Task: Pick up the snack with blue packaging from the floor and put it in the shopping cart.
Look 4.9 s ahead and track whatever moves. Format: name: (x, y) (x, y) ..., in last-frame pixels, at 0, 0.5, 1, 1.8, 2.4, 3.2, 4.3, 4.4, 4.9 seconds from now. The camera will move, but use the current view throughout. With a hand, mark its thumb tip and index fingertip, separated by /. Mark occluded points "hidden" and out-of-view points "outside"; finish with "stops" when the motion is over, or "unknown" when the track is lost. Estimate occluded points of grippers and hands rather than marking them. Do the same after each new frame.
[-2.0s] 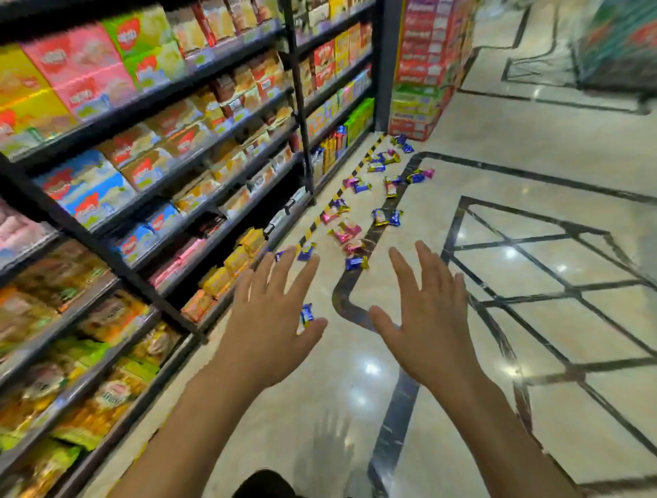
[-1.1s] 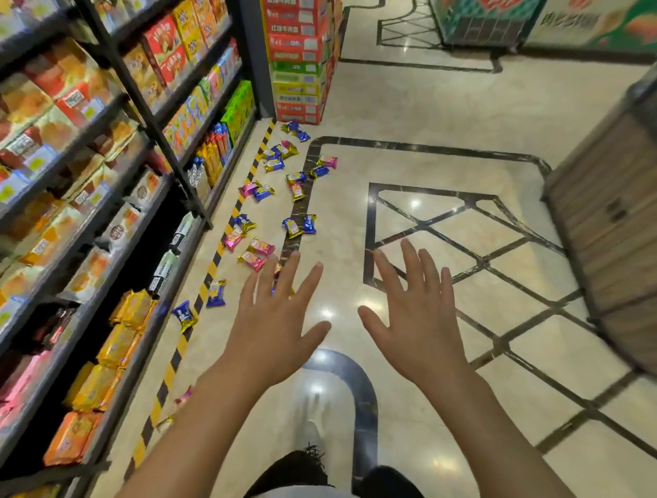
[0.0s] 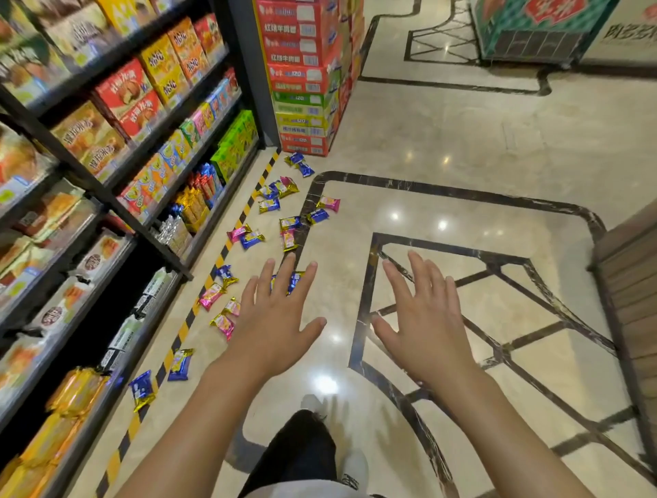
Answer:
left hand: (325, 309)/(311, 255) (329, 189)/(317, 151) (339, 125)/(330, 95) (359, 65)/(346, 42) (327, 50)/(312, 32) (324, 24)/(307, 12) (293, 84)/(278, 79) (293, 95)/(279, 92) (303, 151)/(292, 151)
right hand: (375, 313)/(391, 260) (371, 178)/(383, 138) (373, 123)/(382, 93) (391, 58)/(391, 37) (352, 27)/(348, 17) (332, 22)/(320, 9) (298, 84)/(288, 78) (297, 95)/(286, 89) (298, 143)/(291, 141)

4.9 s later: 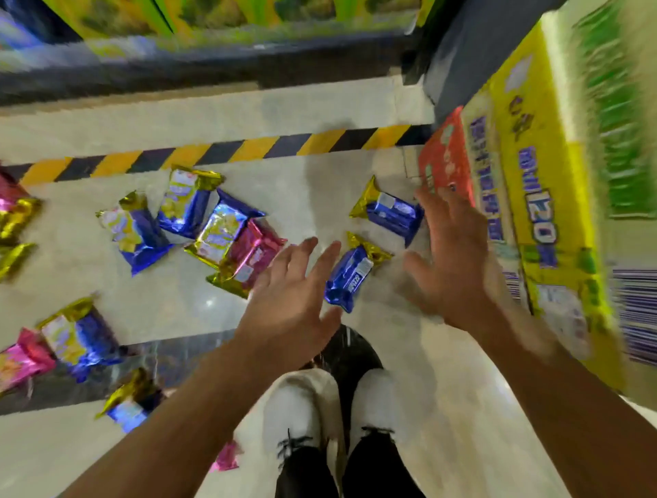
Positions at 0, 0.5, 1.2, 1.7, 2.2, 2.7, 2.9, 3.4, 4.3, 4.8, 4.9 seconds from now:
blue and gold snack packet: (352, 273) (352, 273) (335, 260) (260, 355) hidden hidden hidden hidden hidden hidden hidden
blue and gold snack packet: (390, 212) (390, 212) (374, 209) (376, 324) hidden hidden hidden hidden hidden hidden hidden
left hand: (340, 305)/(335, 237) (362, 293)/(367, 239) (330, 288)/(331, 242) (277, 379)/(235, 302) unknown
right hand: (400, 248)/(413, 196) (366, 227)/(366, 185) (383, 223)/(374, 190) (364, 345)/(384, 269) unknown

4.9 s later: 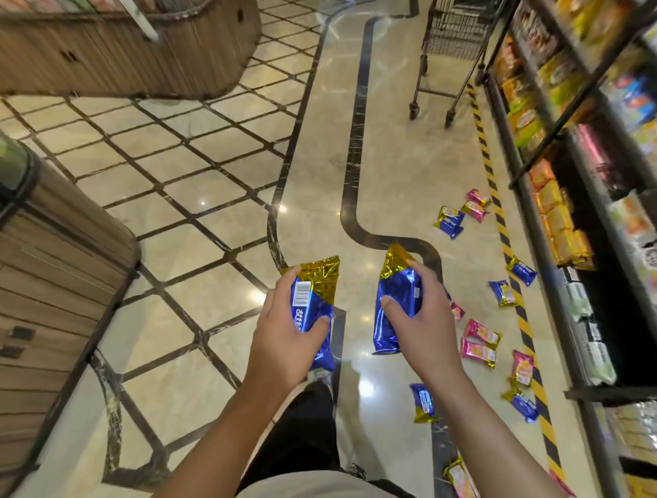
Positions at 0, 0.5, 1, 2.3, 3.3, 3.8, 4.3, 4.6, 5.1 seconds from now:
blue and gold snack packet: (313, 308) (327, 189) (355, 124) (371, 29) outside outside outside outside outside
blue and gold snack packet: (396, 298) (386, 178) (407, 106) (410, 4) outside outside outside outside outside
left hand: (328, 317)/(299, 267) (335, 184)/(321, 151) (363, 119)/(353, 92) (377, 19)/(366, 4) outside outside outside outside outside
right hand: (385, 295)/(408, 259) (379, 174)/(399, 148) (400, 105)/(416, 85) (404, 4)/outside outside outside outside outside outside

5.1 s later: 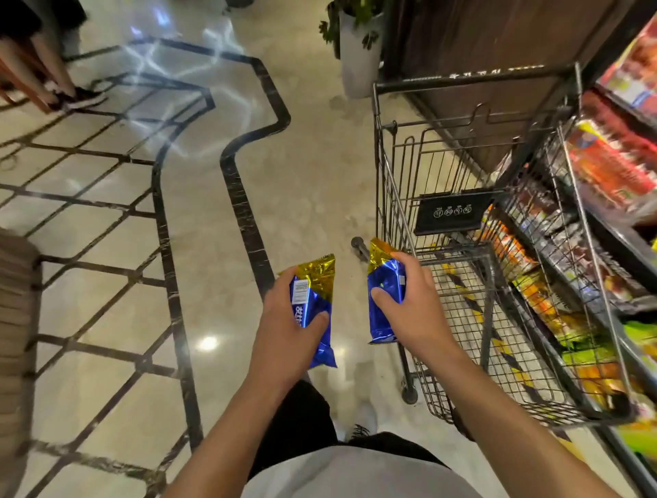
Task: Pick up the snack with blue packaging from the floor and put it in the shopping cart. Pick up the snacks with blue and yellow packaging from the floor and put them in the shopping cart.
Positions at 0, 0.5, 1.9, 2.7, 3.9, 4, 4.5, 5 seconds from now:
blue and gold snack packet: (313, 305) (342, 206) (455, 236) (407, 274) (438, 249) (438, 249) hidden hidden
blue and gold snack packet: (386, 292) (405, 226) (471, 270) (417, 288) (445, 265) (445, 265) hidden hidden
left hand: (326, 311)/(305, 265) (349, 221)/(350, 177) (454, 238)/(474, 224) (408, 276)/(427, 264) (536, 266)/(604, 246) (541, 289)/(616, 271) outside outside
right hand: (377, 284)/(394, 250) (403, 237)/(432, 219) (468, 267)/(489, 273) (410, 278)/(433, 289) (599, 357)/outside (615, 403)/outside outside outside

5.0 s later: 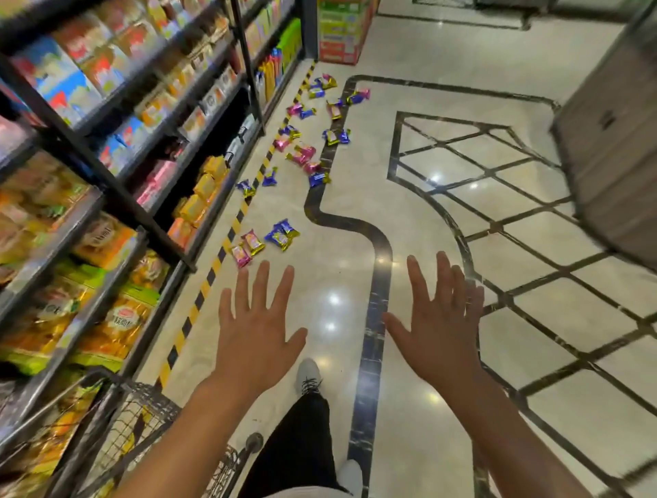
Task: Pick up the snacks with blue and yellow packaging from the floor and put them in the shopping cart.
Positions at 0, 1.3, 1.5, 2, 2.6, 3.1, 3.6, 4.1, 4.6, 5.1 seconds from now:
left hand: (305, 320)/(285, 261) (392, 91)/(384, 52) (401, 83)/(395, 46) (387, 50)/(380, 19) (379, 22)/outside outside outside (337, 15)/(328, 8) (337, 89)/(330, 87) (335, 137)/(324, 133)
right hand: (385, 303)/(415, 253) (421, 92)/(438, 56) (432, 73)/(449, 38) (419, 40)/(429, 10) (405, 13)/outside outside outside (353, 13)/(357, 4) (345, 88)/(348, 82) (337, 134)/(342, 128)

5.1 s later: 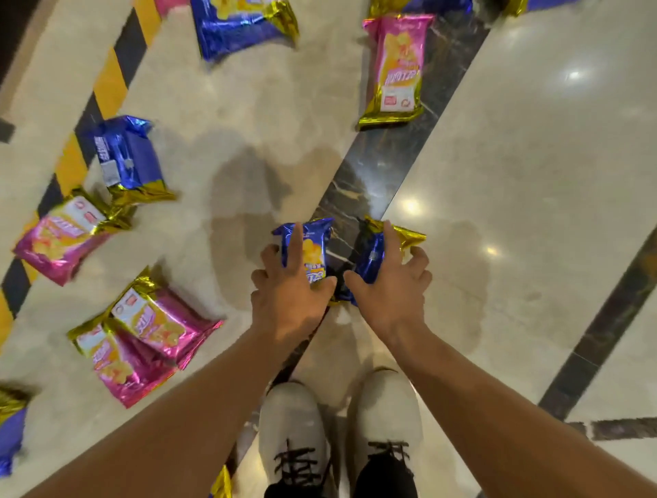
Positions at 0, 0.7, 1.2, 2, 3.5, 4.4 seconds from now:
blue and gold snack packet: (308, 253) (298, 239) hidden hidden hidden hidden
blue and gold snack packet: (374, 257) (409, 253) hidden hidden hidden hidden
left hand: (331, 278)/(291, 223) (313, 288)/(275, 197) unknown
right hand: (349, 271)/(391, 219) (389, 284)/(441, 193) unknown

